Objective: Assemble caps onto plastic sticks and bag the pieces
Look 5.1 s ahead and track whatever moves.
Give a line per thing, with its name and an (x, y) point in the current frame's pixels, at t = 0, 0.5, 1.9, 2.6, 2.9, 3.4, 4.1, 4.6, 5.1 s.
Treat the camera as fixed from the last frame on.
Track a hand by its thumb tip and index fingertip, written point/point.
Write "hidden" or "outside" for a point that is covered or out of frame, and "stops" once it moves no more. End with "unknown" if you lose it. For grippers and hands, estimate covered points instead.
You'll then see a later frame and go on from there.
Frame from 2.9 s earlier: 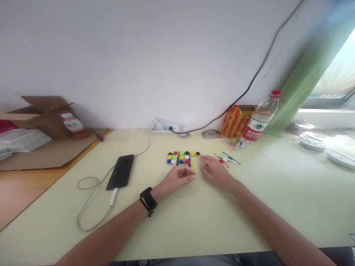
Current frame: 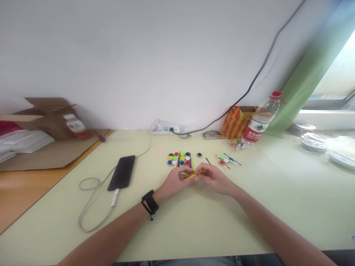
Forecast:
yellow round cap: (192, 176) (195, 176) (191, 172) (191, 174) (195, 173) (194, 172) (195, 173) (197, 171) (217, 159)
yellow plastic stick: (194, 175) (197, 176) (194, 172) (195, 174) (197, 178) (195, 176) (196, 173) (197, 171) (219, 160)
left hand: (198, 180)/(197, 176) (198, 178)/(197, 178) (196, 178)/(194, 172) (196, 178)/(192, 176) (196, 178)/(194, 173) (194, 176)/(193, 171) (195, 176)/(193, 172) (195, 175)/(194, 169) (196, 176)/(195, 174)
right hand: (199, 174)/(197, 176) (195, 179)/(194, 180) (198, 174)/(199, 173) (198, 174)/(199, 175) (200, 169)/(200, 169) (200, 173)/(201, 152) (197, 176)/(198, 176) (199, 171)/(202, 176) (220, 163)/(219, 163)

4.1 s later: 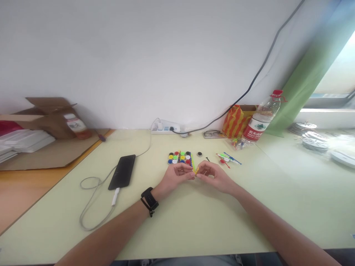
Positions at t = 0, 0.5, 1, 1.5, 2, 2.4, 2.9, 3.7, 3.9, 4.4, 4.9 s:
yellow round cap: (195, 172) (196, 170) (217, 159) hidden hidden hidden hidden (216, 158) stops
yellow plastic stick: (196, 172) (197, 171) (219, 159) hidden hidden hidden hidden (218, 160) stops
black round cap: (200, 154) (200, 154) (200, 154) (200, 154) (200, 154) (200, 154) (200, 153) (198, 175) (196, 182) (194, 180) (193, 178)
black plastic stick: (208, 160) (208, 160) (208, 160) (210, 161) (212, 159) (208, 157) (207, 157) (205, 173) (202, 180) stops
left hand: (195, 176)/(193, 171) (195, 174)/(194, 168) (196, 176)/(195, 174) (196, 177)/(196, 175) (196, 177)/(195, 175) (196, 177)/(195, 176) (197, 178)/(195, 176) (196, 181)/(195, 172) (199, 186)/(199, 180) (199, 184)/(196, 180) (198, 181)/(199, 178)
right hand: (197, 175)/(198, 175) (198, 171)/(202, 176) (220, 163)/(219, 162) (215, 164)/(214, 167) (216, 162)/(212, 163) (211, 165)/(206, 163) (209, 167)/(206, 164) (203, 169)/(215, 175) (201, 177)/(214, 179) (200, 177)/(208, 176) (197, 179)/(192, 180)

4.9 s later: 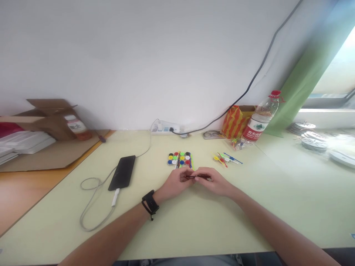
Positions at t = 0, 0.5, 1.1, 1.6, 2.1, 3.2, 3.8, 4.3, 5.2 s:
black plastic stick: (200, 177) (198, 175) (192, 176) (190, 174) (191, 176) (194, 180) (195, 177) (195, 176) (195, 173)
left hand: (198, 181)/(199, 178) (198, 181)/(199, 178) (197, 179)/(198, 179) (198, 179)/(198, 178) (198, 180)/(197, 179) (198, 186)/(192, 183) (195, 176)/(193, 174) (195, 174)/(192, 171) (193, 173)/(192, 171)
right hand: (196, 179)/(192, 181) (196, 178)/(195, 179) (196, 177)/(198, 178) (195, 177)/(197, 178) (194, 179)/(197, 180) (195, 182)/(196, 182) (199, 171)/(198, 165) (198, 174)/(196, 169) (198, 172)/(195, 170)

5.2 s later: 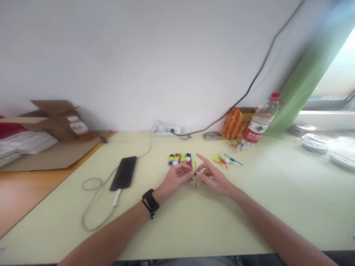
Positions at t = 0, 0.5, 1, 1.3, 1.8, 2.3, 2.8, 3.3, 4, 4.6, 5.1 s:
right hand: (199, 173)/(196, 171) (197, 176)/(197, 171) (199, 178)/(207, 187) (198, 176)/(199, 177) (198, 177)/(195, 163) (197, 176)/(205, 184) (197, 180)/(196, 179) (197, 179)/(193, 168) (198, 181)/(191, 165) (196, 180)/(198, 181) (197, 180)/(195, 175)

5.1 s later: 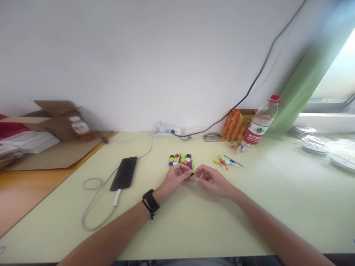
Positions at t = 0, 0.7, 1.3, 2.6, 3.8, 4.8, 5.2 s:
yellow plastic stick: (218, 163) (218, 163) (218, 163) hidden (212, 175) (218, 179) (218, 179)
black round cap: (192, 174) (192, 174) (200, 176) hidden (211, 180) stops
black plastic stick: (194, 175) (193, 175) (201, 177) (211, 155) (210, 179) (213, 180) (213, 180)
bunch of colored capped sticks: (229, 162) (229, 162) (229, 162) (229, 162) (221, 175) (226, 175) (226, 175)
clear plastic bag: hidden hidden hidden hidden hidden (189, 132) (200, 121)
left hand: (193, 171)/(191, 173) (194, 171)/(192, 171) (196, 175)/(196, 175) (198, 179)/(196, 179) (199, 181)/(197, 180) (198, 181)/(196, 181) (198, 178)/(195, 173)
right hand: (197, 180)/(195, 175) (197, 179)/(196, 179) (199, 176)/(208, 183) (208, 167)/(208, 163) (222, 181)/(216, 179) (189, 136)/(194, 136) (204, 120)/(203, 119)

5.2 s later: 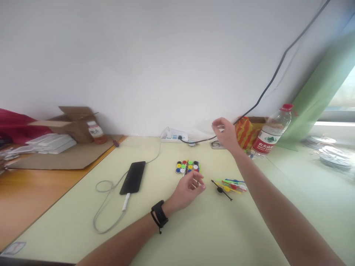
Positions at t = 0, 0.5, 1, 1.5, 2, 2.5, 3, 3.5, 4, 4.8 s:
clear plastic bag: (208, 128) (220, 160) (206, 165) (198, 169) (200, 151) (204, 151) (203, 153) (201, 149) (197, 147) (205, 152)
left hand: (206, 186)/(203, 181) (211, 149)/(209, 148) (200, 154)/(199, 151) (196, 154)/(196, 151) (191, 142)/(189, 141) (189, 155)/(189, 153) (191, 145)/(190, 148) (191, 139)/(189, 143) (191, 137)/(195, 139) (192, 136)/(210, 144)
right hand: (213, 127)/(212, 126) (214, 147)/(212, 144) (209, 151)/(209, 148) (210, 158)/(207, 154) (208, 157)/(202, 144) (215, 145)/(213, 139) (215, 152)/(210, 144) (210, 144)/(215, 145) (208, 141)/(211, 145) (219, 133)/(193, 151)

